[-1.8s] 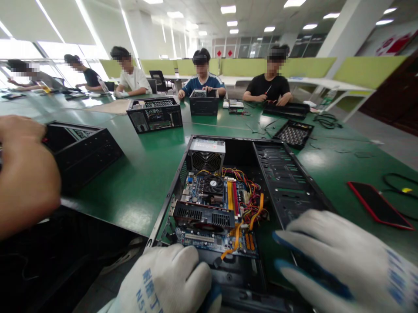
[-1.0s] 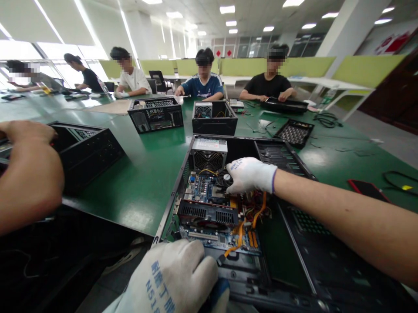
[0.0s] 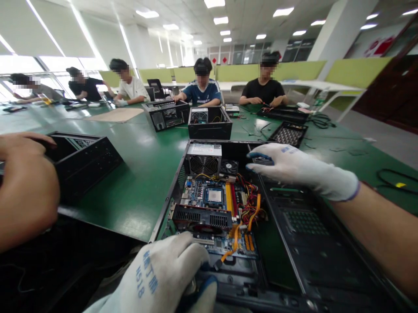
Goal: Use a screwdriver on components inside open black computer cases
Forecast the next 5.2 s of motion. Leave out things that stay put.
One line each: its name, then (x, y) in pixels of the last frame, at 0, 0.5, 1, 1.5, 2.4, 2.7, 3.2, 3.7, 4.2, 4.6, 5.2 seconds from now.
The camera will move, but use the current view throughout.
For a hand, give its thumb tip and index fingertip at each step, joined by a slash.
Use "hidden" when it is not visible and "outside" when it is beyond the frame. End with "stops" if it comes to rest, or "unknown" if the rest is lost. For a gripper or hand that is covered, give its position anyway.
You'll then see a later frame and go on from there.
large black computer case with blue motherboard: (240, 223) (240, 223) (240, 223) (240, 223) (240, 223) (240, 223) (240, 223) (240, 223) (240, 223) (238, 217) (174, 191)
left hand: (201, 273)/(206, 270) (225, 192)/(222, 185) (215, 202)/(218, 192) (214, 200)/(215, 192) (214, 201)/(215, 192) (214, 200)/(215, 192) (215, 201)/(216, 191) (216, 202)/(217, 191) (225, 196)/(221, 185) (231, 195)/(225, 199) (109, 158)/(126, 158)
right hand: (247, 166)/(247, 160) (268, 164)/(262, 162) (267, 172)/(261, 164) (267, 173)/(261, 166) (267, 175)/(259, 167) (267, 176)/(259, 168) (267, 176)/(259, 169) (266, 176)/(259, 167) (282, 166)/(276, 155) (314, 191)/(296, 176) (216, 164)/(211, 159)

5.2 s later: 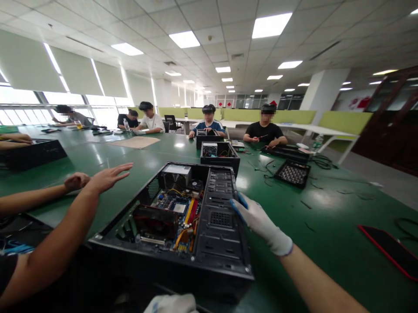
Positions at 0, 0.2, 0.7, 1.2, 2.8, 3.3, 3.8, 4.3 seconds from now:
large black computer case with blue motherboard: (186, 222) (152, 209) (115, 182) stops
black computer case with green motherboard: (219, 157) (219, 157) (219, 157) (221, 165) (239, 239) (245, 242) stops
teal CPU cooler fan: (212, 153) (212, 153) (212, 153) (212, 153) (212, 153) (223, 220) (228, 222) (226, 218)
left hand: (141, 185)/(153, 186) (161, 213)/(170, 211) (194, 258)/(195, 261) (193, 258)/(195, 259) (238, 280)/(232, 289) stops
right hand: (232, 199)/(225, 193) (197, 186)/(199, 183) (203, 178)/(210, 169) (220, 171)/(223, 166) (259, 295)/(262, 290) (231, 241)/(230, 235) (232, 241)/(237, 236) (230, 241)/(232, 235)

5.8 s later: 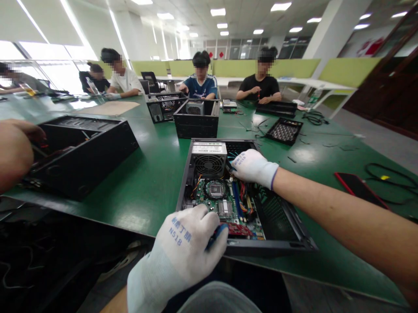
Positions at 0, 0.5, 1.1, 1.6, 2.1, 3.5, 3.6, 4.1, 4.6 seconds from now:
teal CPU cooler fan: (235, 162) (236, 162) (242, 162) stops
left hand: (221, 225)/(213, 234) (221, 225)/(214, 234) (224, 197)/(223, 191) (216, 196)/(221, 185) (215, 193)/(218, 183) (217, 193)/(219, 186) stops

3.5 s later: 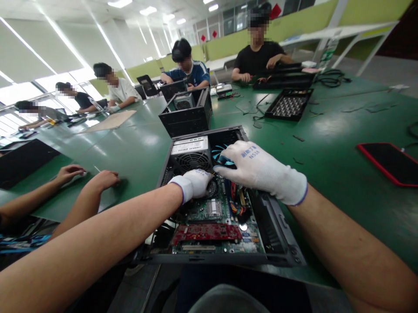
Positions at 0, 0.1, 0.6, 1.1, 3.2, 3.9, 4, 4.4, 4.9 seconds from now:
black computer case with green motherboard: (216, 198) (216, 198) (216, 198) (216, 198) hidden (74, 177) stops
teal CPU cooler fan: (223, 156) (222, 155) (223, 156) (223, 156) (15, 168) stops
black computer case with dark motherboard: (186, 113) (186, 113) (186, 113) (186, 113) (186, 113) (184, 132) (183, 135) (186, 156) (181, 181)
left hand: (208, 192)/(211, 183) (208, 193)/(211, 183) (206, 193)/(210, 182) (209, 195)/(212, 181) (162, 229)/(171, 222) (158, 215)/(163, 220) (158, 215)/(162, 219) (154, 217)/(160, 215) (123, 214)/(129, 219)

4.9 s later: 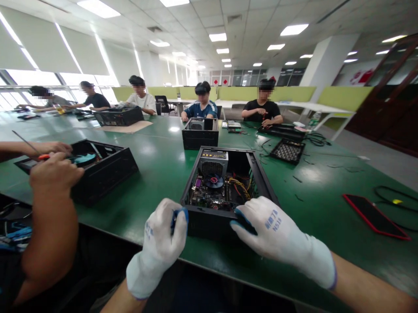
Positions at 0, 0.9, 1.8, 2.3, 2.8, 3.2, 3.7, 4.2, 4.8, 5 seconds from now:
black computer case with dark motherboard: (225, 193) (240, 226) (247, 230) stops
round dark blue CPU cooler fan: (214, 182) (214, 182) (231, 199) (244, 197) (243, 186) (248, 188) hidden hidden hidden hidden
left hand: (182, 211)/(183, 217) (234, 261)/(225, 267) (235, 260)/(225, 267) (230, 258)/(224, 267) (230, 259)/(223, 269) (230, 248)/(228, 251) (221, 214)/(224, 203) (221, 216)/(223, 207) (219, 212)/(221, 207) (220, 212)/(222, 206)
right hand: (233, 224)/(239, 217) (246, 243)/(246, 235) (240, 216)/(240, 214) (250, 203)/(250, 202) (242, 190)/(244, 189) (248, 184)/(249, 185) (248, 188)/(248, 185) (248, 193)/(247, 188) stops

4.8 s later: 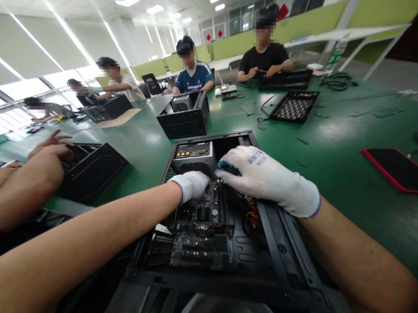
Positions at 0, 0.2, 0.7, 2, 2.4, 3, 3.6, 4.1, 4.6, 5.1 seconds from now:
black computer case with dark motherboard: (221, 214) (221, 214) (221, 214) (221, 214) (221, 214) (221, 214) (221, 214) (214, 211) (176, 197) (115, 186)
left hand: (204, 194)/(207, 188) (205, 194)/(208, 187) (203, 194)/(208, 187) (204, 197)/(208, 189) (202, 197)/(206, 189) (204, 199)/(208, 189) (208, 202)/(212, 183) (219, 201)/(214, 195) (119, 204)/(137, 198) (188, 219)/(193, 215)
right hand: (218, 174)/(222, 167) (218, 173)/(223, 169) (218, 174)/(223, 169) (218, 174)/(222, 168) (218, 175)/(223, 168) (219, 175)/(223, 170) (218, 170)/(222, 166) (266, 187)/(260, 164) (210, 172)/(204, 157) (143, 170)/(147, 160)

